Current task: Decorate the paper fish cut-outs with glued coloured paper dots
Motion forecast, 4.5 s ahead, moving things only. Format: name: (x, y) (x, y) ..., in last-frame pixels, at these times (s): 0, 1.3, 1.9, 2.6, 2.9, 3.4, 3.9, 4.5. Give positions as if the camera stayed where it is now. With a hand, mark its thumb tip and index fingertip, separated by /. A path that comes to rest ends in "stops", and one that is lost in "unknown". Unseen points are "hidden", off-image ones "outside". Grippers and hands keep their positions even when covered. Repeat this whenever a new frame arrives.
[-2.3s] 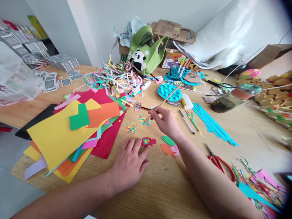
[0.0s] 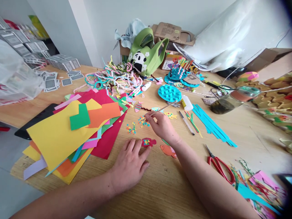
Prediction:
thin wooden stick: (161, 109) (169, 104) (163, 107) (168, 105) (160, 107) (161, 107) (167, 104) (162, 108)
right hand: (146, 116)/(145, 121) (157, 108)/(155, 114) (152, 112)/(151, 117) (154, 109)/(153, 116) (149, 112)/(148, 117) (151, 111)/(150, 117) (154, 109)/(153, 116) (151, 114)/(150, 121)

